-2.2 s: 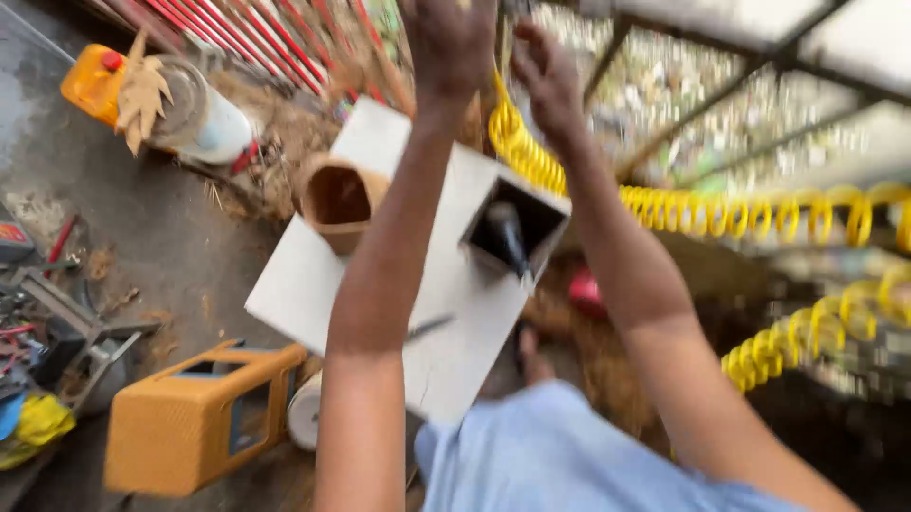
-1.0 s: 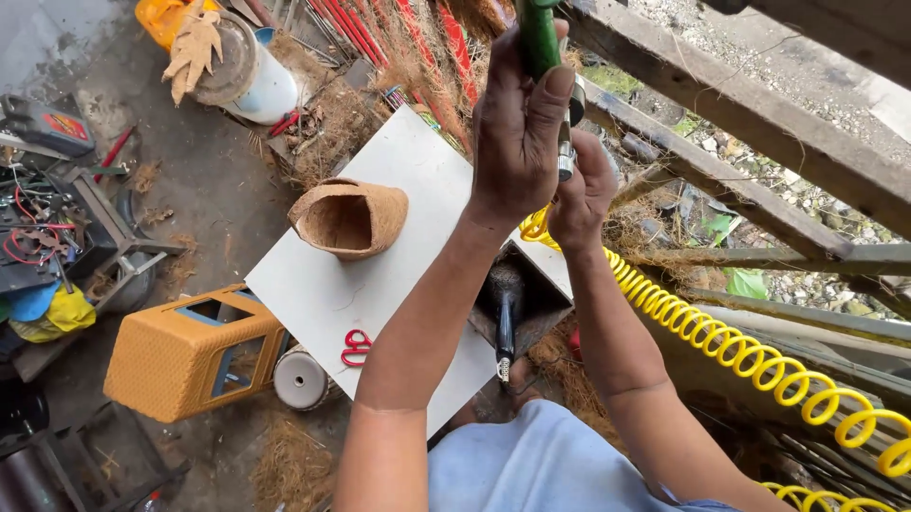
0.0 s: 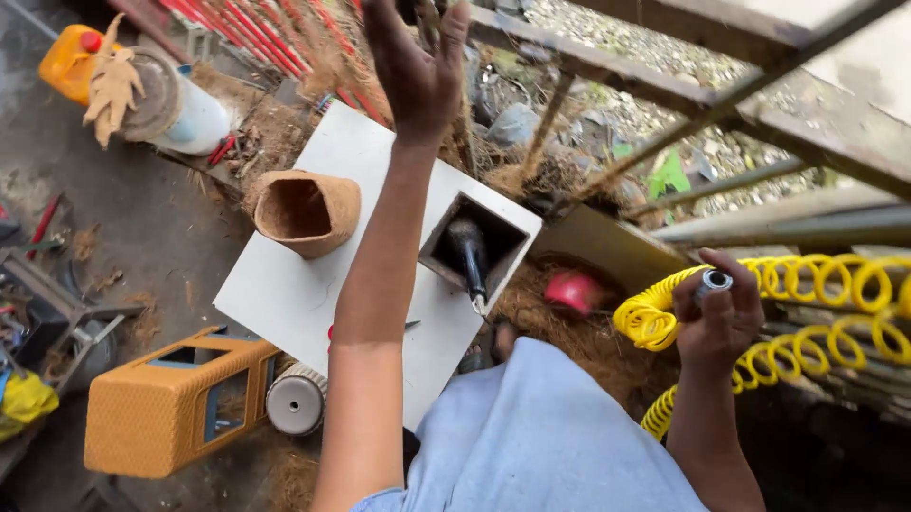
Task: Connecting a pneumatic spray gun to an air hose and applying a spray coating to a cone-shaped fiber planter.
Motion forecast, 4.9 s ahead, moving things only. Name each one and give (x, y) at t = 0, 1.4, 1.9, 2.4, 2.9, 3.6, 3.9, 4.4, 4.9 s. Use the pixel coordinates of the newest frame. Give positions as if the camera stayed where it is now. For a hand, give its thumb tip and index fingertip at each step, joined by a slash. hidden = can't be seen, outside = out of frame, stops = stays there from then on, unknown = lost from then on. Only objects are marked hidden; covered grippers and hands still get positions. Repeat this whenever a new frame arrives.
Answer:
silver spray gun with cup: hidden hidden hidden outside (636, 484) outside outside outside (293, 502)
yellow coiled air hose: (769, 279) (792, 355) (793, 364) (732, 349) (739, 385) (524, 421) (526, 476) (536, 447) (562, 417)
left hand: (459, 5)/outside (781, 476)/(798, 447) (782, 490)/(794, 474) (724, 486)/(729, 479) outside/(632, 506) outside outside outside outside

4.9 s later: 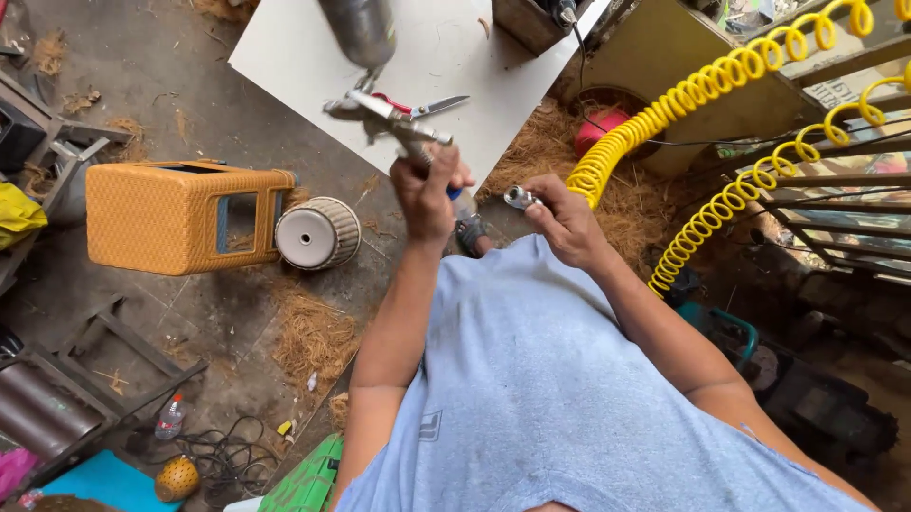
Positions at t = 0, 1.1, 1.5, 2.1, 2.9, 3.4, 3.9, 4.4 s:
silver spray gun with cup: (387, 117) (487, 56) (524, 57) (585, 76) (660, 74) (840, 82) (884, 106) outside
yellow coiled air hose: (662, 114) (695, 96) (726, 131) (707, 116) (787, 76) (716, 76) (785, 68) (862, 59)
left hand: (451, 143)/(453, 173) (502, 11)/(505, 71) (553, 8)/(547, 76) (648, 47)/(611, 108) (679, 123)/(664, 127) (690, 148)/(708, 93) (684, 117)/(699, 88) (856, 139)/(868, 101)
right hand: (529, 203)/(520, 194) (563, 182)/(560, 158) (578, 182)/(576, 168) (594, 206)/(591, 188) (664, 162)/(678, 65) (910, 39)/(831, 21) unknown

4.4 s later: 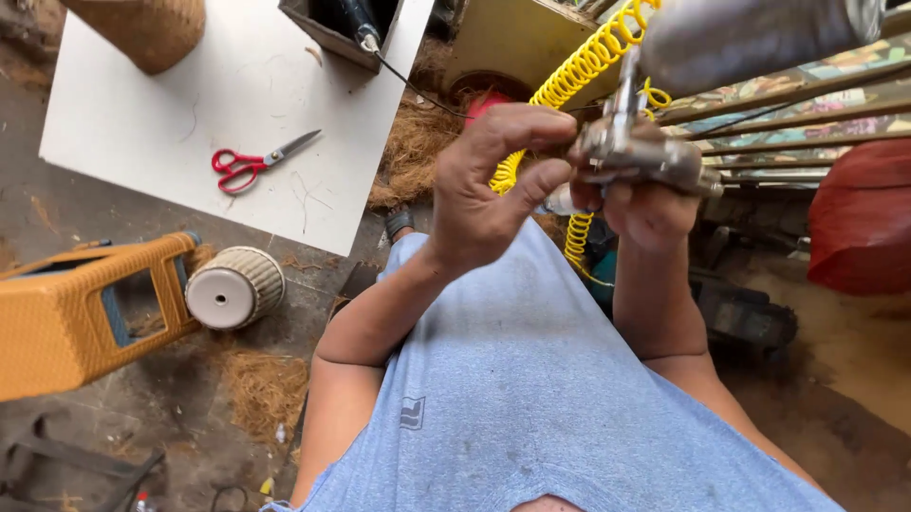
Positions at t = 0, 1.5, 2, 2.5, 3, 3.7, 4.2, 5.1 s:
silver spray gun with cup: (648, 128) (655, 72) (623, 79) (560, 154) (532, 164) (550, 170) (628, 69) outside
yellow coiled air hose: (576, 71) (538, 51) (530, 51) (470, 61) (461, 68) (491, 82) (499, 71) (486, 61)
left hand: (563, 166)/(561, 129) (461, 161)/(444, 157) (468, 136)/(476, 125) (499, 157)/(526, 148) (471, 180)/(493, 173) (458, 154)/(482, 137) (411, 175)/(423, 145) (347, 179)/(350, 155)
right hand: (619, 185)/(609, 150) (636, 68)/(606, 93) (601, 91)/(577, 101) (587, 225)/(531, 173) (562, 236)/(502, 207) (548, 210)/(524, 195) (618, 31)/(603, 52) outside

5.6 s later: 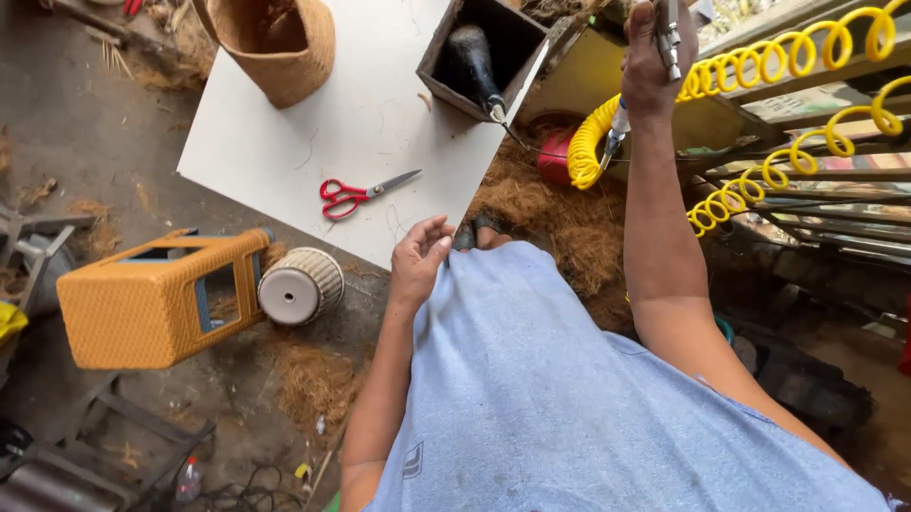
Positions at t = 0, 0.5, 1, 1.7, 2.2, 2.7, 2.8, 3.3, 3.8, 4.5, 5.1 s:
silver spray gun with cup: (666, 36) (615, 79) (460, 142) (288, 82) (309, 85) (319, 93) (317, 94) (317, 93) (327, 83) (325, 100) (317, 101)
yellow coiled air hose: (697, 80) (669, 104) (484, 131) (385, 140) (396, 133) (403, 147) (401, 148) (395, 135) (413, 141) (475, 131) (479, 141)
brown fiber planter with handle: (273, 46) (273, 46) (273, 46) (269, 58) (285, 63) (293, 67) (293, 68) (289, 67) (272, 60) (287, 101) (272, 56)
left hand: (446, 239)/(445, 218) (366, 181)/(349, 160) (287, 101)/(211, 65) (269, 91)/(194, 44) (276, 94)/(217, 49) (286, 101)/(227, 52) (289, 101)/(227, 54) (287, 99)/(227, 57) (285, 103)/(224, 66) (249, 119)/(256, 112) (250, 100)/(245, 79)
right hand: (646, 6)/(641, 31) (592, 77)/(591, 94) (429, 152)/(437, 157) (250, 82)/(287, 106) (270, 84)/(300, 98) (288, 94)/(315, 117) (285, 95)/(313, 120) (282, 94)/(316, 118) (287, 80)/(314, 80) (291, 99)/(313, 119) (286, 105)/(303, 129)

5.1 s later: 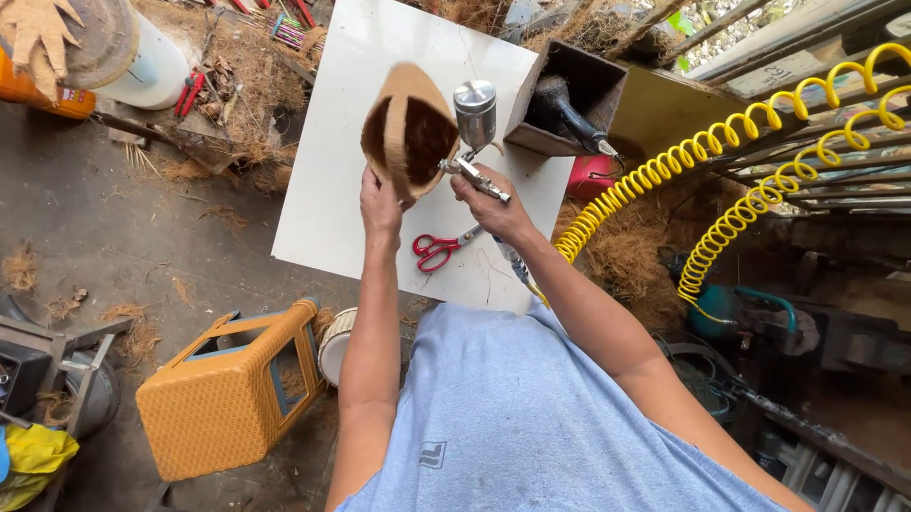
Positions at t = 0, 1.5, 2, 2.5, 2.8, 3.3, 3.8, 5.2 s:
silver spray gun with cup: (474, 164) (522, 159) (571, 171) (573, 197) (571, 206) (491, 238) (449, 211) (466, 210)
yellow coiled air hose: (655, 171) (641, 177) (684, 184) (702, 214) (659, 224) (537, 204) (531, 228) (528, 230)
brown fiber planter with handle: (408, 131) (448, 111) (490, 117) (494, 128) (466, 136) (394, 169) (411, 170) (410, 172)
left hand: (396, 174)/(375, 156) (435, 164)/(400, 132) (482, 171)/(440, 137) (487, 185)/(447, 148) (428, 170)/(421, 132) (343, 156)/(352, 140) (374, 144)/(372, 149) (382, 146)/(377, 160)
right hand: (448, 173)/(457, 192) (491, 156)/(497, 180) (543, 163)/(545, 191) (544, 194)/(549, 210) (544, 202)/(541, 205) (463, 239)/(470, 252) (422, 208)/(434, 223) (440, 201)/(458, 227)

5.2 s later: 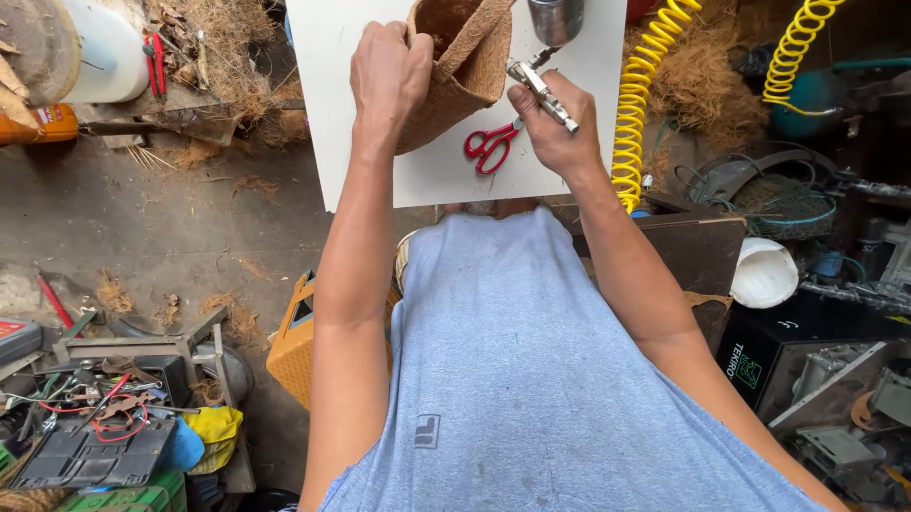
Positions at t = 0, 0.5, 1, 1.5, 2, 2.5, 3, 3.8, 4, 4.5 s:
silver spray gun with cup: (545, 88) (553, 79) (555, 93) (548, 67) (540, 80) (551, 74) (534, 86) (546, 87) (564, 84) (594, 72)
yellow coiled air hose: (635, 85) (645, 92) (632, 87) (642, 41) (640, 54) (637, 49) (637, 44) (633, 36) (637, 39) (614, 44)
brown fiber planter with handle: (455, 64) (462, 62) (461, 63) (477, 52) (475, 60) (482, 60) (479, 54) (474, 54) (472, 54) (455, 70)
left hand: (413, 43)/(411, 64) (425, 39)/(420, 61) (404, 45)/(408, 60) (415, 54)/(425, 34) (422, 61)/(427, 23) (428, 59)/(417, 20) (439, 65)/(414, 32) (438, 71)/(412, 38) (434, 75)/(409, 42) (431, 105)/(410, 75)
right hand: (512, 88)/(538, 113) (520, 77)/(545, 103) (526, 91)/(534, 111) (519, 63)/(524, 85) (512, 80)/(513, 98) (518, 70)/(520, 84) (506, 82)/(511, 102) (514, 88)/(519, 103) (541, 99)/(532, 94) (558, 86)/(562, 78)

